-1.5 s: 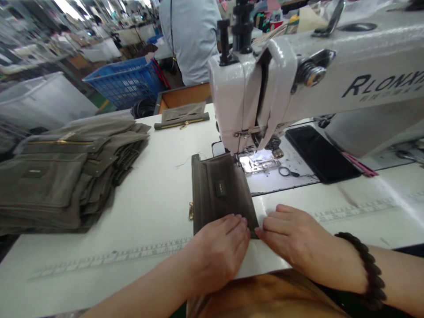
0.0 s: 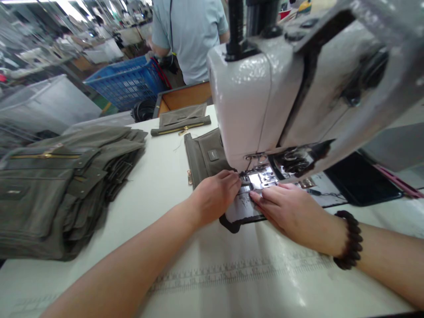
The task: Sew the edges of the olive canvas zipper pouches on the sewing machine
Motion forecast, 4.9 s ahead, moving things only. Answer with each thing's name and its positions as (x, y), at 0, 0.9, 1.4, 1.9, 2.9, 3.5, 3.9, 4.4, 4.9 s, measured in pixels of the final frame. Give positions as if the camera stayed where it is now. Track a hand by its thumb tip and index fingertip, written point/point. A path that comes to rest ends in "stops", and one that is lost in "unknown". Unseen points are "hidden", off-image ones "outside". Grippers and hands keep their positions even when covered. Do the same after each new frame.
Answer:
olive canvas zipper pouch: (213, 161) (207, 157) (218, 213) (211, 216) (210, 197) (208, 190) (207, 189) (206, 180) (206, 183)
left hand: (237, 188)/(239, 185) (236, 186)/(234, 186) (261, 227)/(256, 219) (254, 254)/(256, 230) (246, 205)/(252, 197) (240, 199)/(246, 195) (241, 201)/(243, 196) (241, 190)/(241, 186) (241, 195)/(242, 191)
right hand: (258, 206)/(252, 200) (258, 204)/(252, 198) (267, 205)/(252, 197) (280, 242)/(264, 223) (268, 197)/(265, 199) (275, 201)/(270, 198) (278, 198)/(258, 192) unknown

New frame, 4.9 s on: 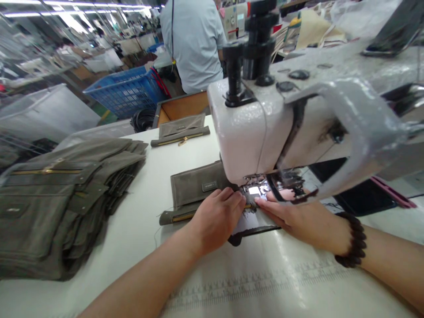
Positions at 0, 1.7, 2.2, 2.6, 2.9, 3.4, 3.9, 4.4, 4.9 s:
olive canvas zipper pouch: (207, 193) (183, 131) stops
olive canvas zipper pouch: (28, 208) outside outside hidden outside outside outside outside outside
left hand: (242, 206)/(243, 201) outside outside unknown

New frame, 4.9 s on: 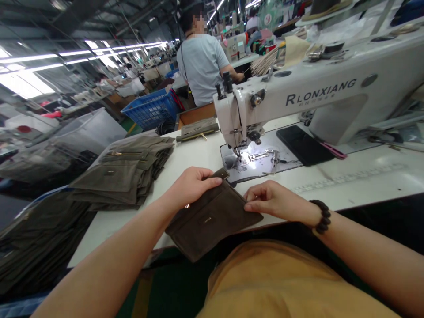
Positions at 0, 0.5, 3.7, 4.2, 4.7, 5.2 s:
olive canvas zipper pouch: (212, 216) (210, 218) (212, 185) (213, 195) (220, 174) (221, 175)
left hand: (222, 181)/(217, 189) (222, 186)/(220, 192) (228, 166)/(229, 169) (227, 167)/(226, 171) (233, 153)/(234, 147) (233, 154)/(235, 150)
right hand: (244, 209)/(253, 213) (244, 213)/(251, 214) (255, 180)/(243, 183) (246, 184)/(240, 185) (247, 171)/(241, 171) (249, 174)/(243, 174)

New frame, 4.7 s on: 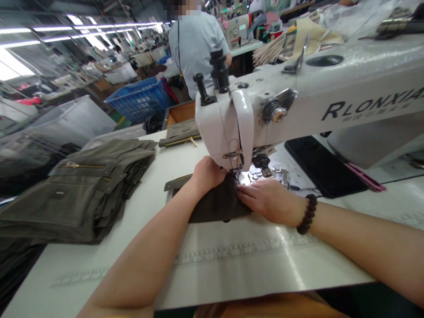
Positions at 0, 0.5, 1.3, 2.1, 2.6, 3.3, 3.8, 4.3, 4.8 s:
olive canvas zipper pouch: (211, 198) (212, 200) (210, 196) (210, 193) (209, 189) (204, 189) (207, 191) (205, 191) (204, 189)
right hand: (246, 199)/(239, 196) (250, 206)/(242, 202) (249, 200)/(240, 198) (247, 199)/(239, 194) (264, 198)/(252, 188) (266, 191)/(266, 184) (248, 197)/(252, 196) (248, 208)/(250, 207) (249, 213)/(254, 216)

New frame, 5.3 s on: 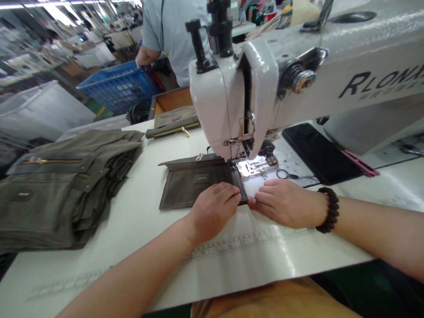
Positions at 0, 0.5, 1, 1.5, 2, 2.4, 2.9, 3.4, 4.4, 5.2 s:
olive canvas zipper pouch: (201, 181) (201, 183) (200, 181) (198, 168) (198, 158) (197, 158) (194, 199) (220, 231) (223, 240) (229, 240)
left hand: (239, 202)/(242, 198) (240, 201)/(242, 198) (234, 205)/(241, 199) (232, 187)/(236, 182) (231, 171)/(232, 172) (231, 170)/(231, 170) (227, 183)/(229, 180) (235, 190)/(235, 188) (195, 238)/(205, 228) (243, 287)/(254, 273)
right hand: (256, 207)/(259, 207) (258, 208)/(262, 207) (254, 209)/(246, 200) (247, 199)/(242, 186) (246, 200)/(243, 187) (247, 200)/(243, 187) (247, 199)/(245, 188) (249, 201)/(244, 187) (268, 288)/(255, 264) outside/(278, 304)

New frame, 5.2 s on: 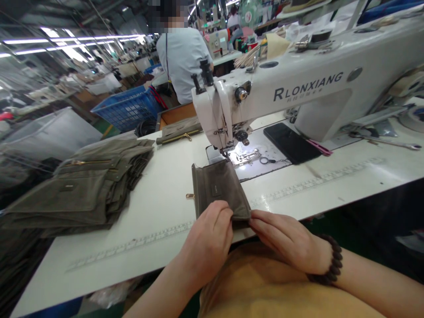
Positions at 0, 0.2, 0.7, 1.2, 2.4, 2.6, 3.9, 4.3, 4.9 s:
olive canvas zipper pouch: (220, 194) (221, 197) (220, 198) (219, 199) (219, 190) (217, 186) (213, 176) (215, 182) (216, 183)
left hand: (230, 220)/(237, 213) (236, 225)/(243, 216) (239, 230)/(245, 219) (243, 232)/(244, 225) (238, 228)/(245, 218) (235, 218)/(241, 211) (209, 175)/(209, 175) (203, 184)/(194, 167) (225, 176)/(235, 175)
right hand: (266, 233)/(252, 226) (264, 229)/(258, 231) (263, 231)/(260, 236) (261, 232)/(257, 236) (256, 220)/(255, 227) (251, 208)/(248, 217) (249, 200)/(242, 205) (247, 211)/(249, 217) (243, 219)/(245, 218)

